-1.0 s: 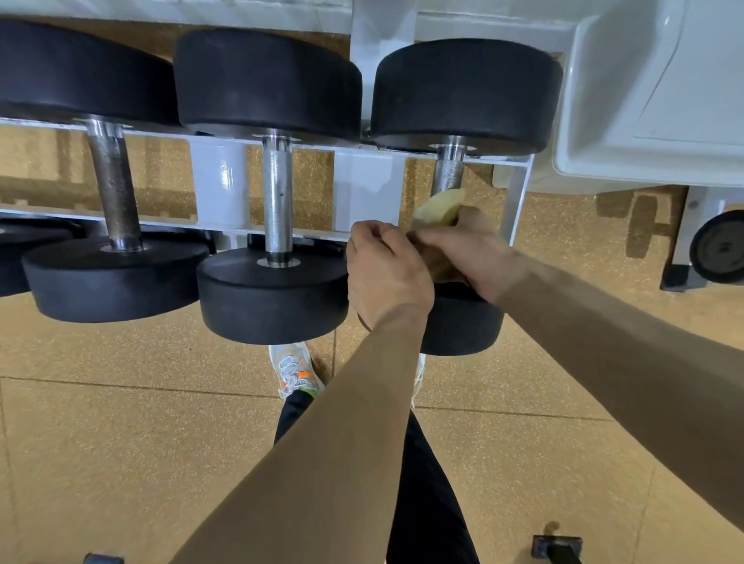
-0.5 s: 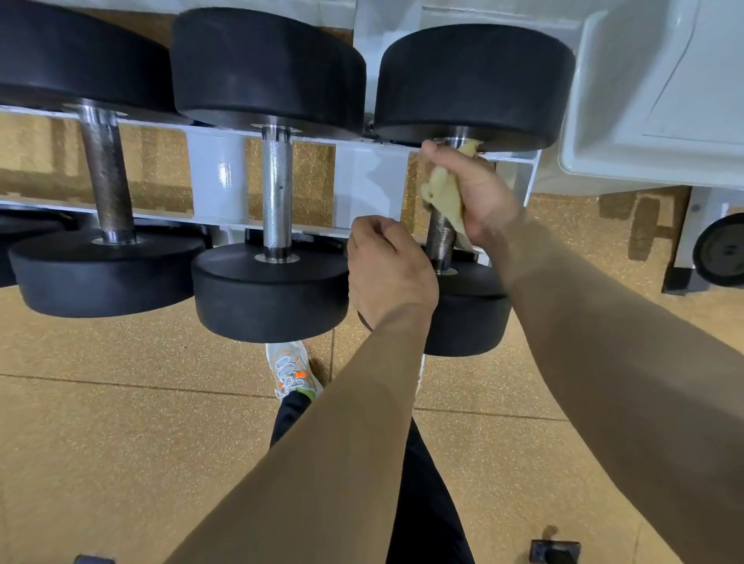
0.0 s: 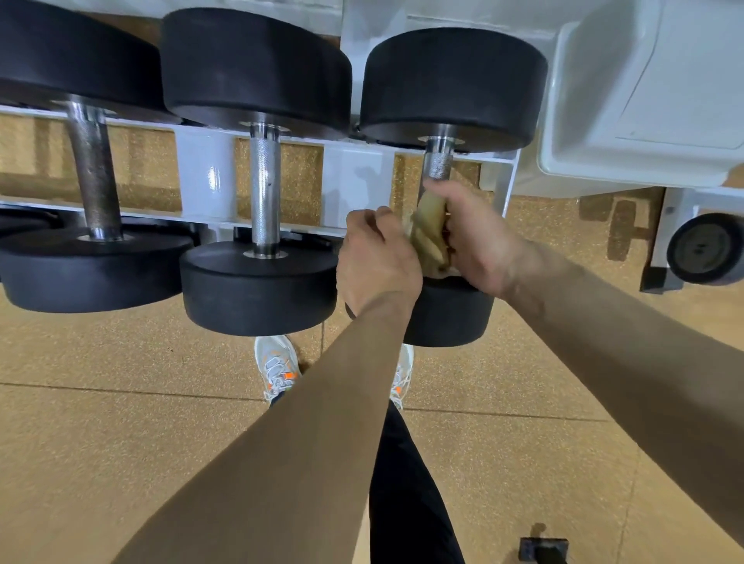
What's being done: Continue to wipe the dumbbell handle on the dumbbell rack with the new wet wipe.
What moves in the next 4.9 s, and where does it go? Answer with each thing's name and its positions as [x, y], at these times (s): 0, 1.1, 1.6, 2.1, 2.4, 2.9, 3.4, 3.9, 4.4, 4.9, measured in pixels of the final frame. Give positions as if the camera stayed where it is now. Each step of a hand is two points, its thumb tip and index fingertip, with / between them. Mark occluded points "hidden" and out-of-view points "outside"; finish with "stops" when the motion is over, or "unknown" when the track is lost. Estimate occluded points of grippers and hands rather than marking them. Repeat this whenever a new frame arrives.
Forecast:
yellowish wet wipe: [428, 233] [446, 223] [453, 214] [445, 221] [436, 217] [445, 221] [433, 182] [442, 203] [434, 205] [445, 207]
left hand: [378, 205]/[381, 218] [389, 206]/[389, 194] [388, 169]/[381, 161] [411, 249]/[399, 242] [408, 190]/[385, 177] [478, 199]/[464, 200] [458, 186]/[436, 192] [469, 177]/[468, 187] [456, 229]/[442, 224] [475, 176]/[463, 184]
right hand: [423, 184]/[409, 234] [476, 214]/[471, 205] [482, 226]/[477, 215] [465, 235]/[462, 221] [490, 223]/[496, 212] [500, 233]/[494, 229] [496, 232]/[489, 230] stops

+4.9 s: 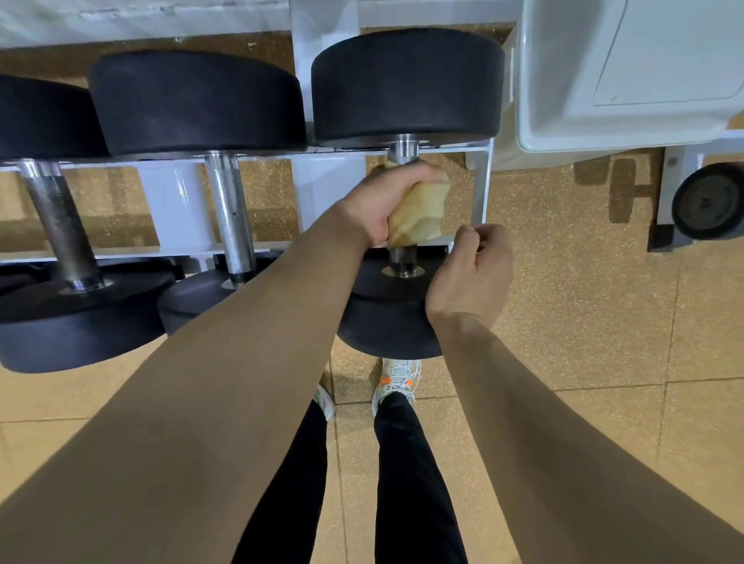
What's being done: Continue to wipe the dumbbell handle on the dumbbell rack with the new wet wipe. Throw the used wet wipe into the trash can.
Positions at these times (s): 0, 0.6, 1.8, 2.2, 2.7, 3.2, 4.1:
yellowish wet wipe: [418, 209] [405, 227] [385, 234] [533, 243] [727, 223] [736, 165] hidden
white trash can swing lid: [674, 49] [674, 49] [674, 49] [674, 49] [674, 49] [674, 49] [706, 11]
left hand: [445, 175]/[435, 183] [437, 248]/[423, 236] [379, 247]/[383, 257] [583, 268]/[554, 266] [708, 209]/[734, 192] [705, 85]/[687, 69] [678, 74]/[656, 43]
right hand: [470, 232]/[461, 233] [472, 234]/[459, 237] [454, 233]/[442, 236] [542, 319]/[562, 248] outside/[725, 177] outside outside/[740, 109]

